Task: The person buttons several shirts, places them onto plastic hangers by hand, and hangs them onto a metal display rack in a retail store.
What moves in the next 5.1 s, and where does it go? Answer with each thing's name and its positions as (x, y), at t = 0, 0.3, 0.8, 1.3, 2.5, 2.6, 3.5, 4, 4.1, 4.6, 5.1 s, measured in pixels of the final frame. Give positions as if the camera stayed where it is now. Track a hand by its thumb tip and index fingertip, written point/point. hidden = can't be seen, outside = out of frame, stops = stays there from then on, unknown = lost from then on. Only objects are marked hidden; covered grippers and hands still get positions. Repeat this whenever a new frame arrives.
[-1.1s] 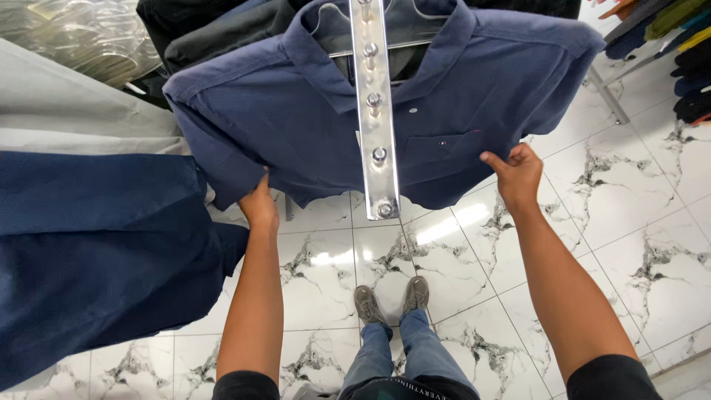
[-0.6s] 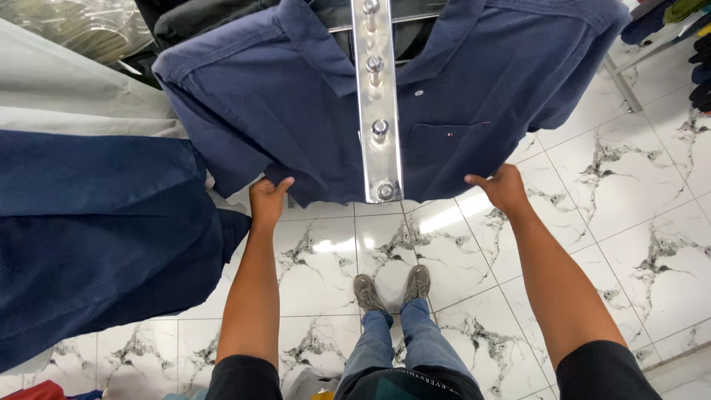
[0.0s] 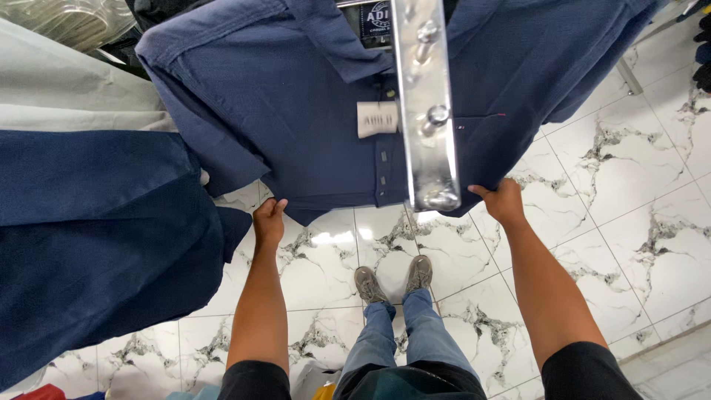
navy short-sleeve button shirt with tag: (378, 122) (383, 127) (383, 143) (387, 145) (382, 157) (382, 150) (396, 112) (396, 137) stops
left hand: (284, 201)/(284, 209) (312, 219)/(301, 223) (300, 235)/(293, 244) (292, 246)/(292, 248) (314, 86)/outside (286, 98)/outside (306, 51)/outside unknown
right hand: (472, 188)/(483, 186) (453, 212)/(462, 202) (461, 234)/(472, 231) (472, 243)/(477, 244) (466, 59)/outside (514, 54)/outside outside outside outside unknown

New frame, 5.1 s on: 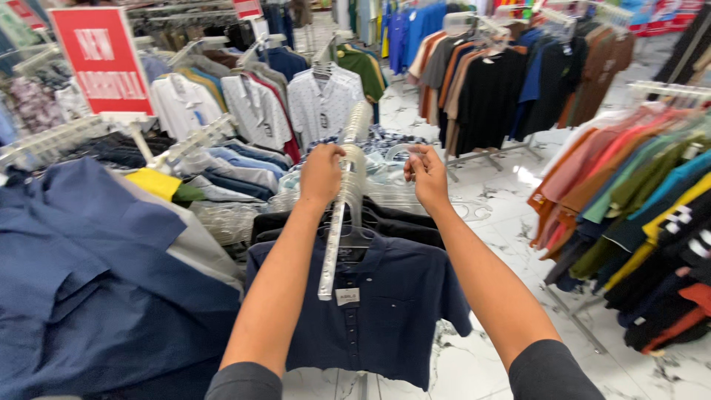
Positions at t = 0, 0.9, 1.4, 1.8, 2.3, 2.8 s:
clear plastic hanger: (409, 194) outside outside (297, 391) (321, 338) (333, 334)
left hand: (335, 154)/(343, 156) (442, 374)/(450, 369) outside/(378, 367) (307, 380)/(291, 305) (294, 338)/(298, 314) (277, 338)/(273, 339)
right hand: (413, 155)/(408, 149) (554, 330)/(552, 322) (403, 381)/(410, 366) (322, 354)/(335, 312) (350, 342)/(351, 312) (391, 341)/(390, 338)

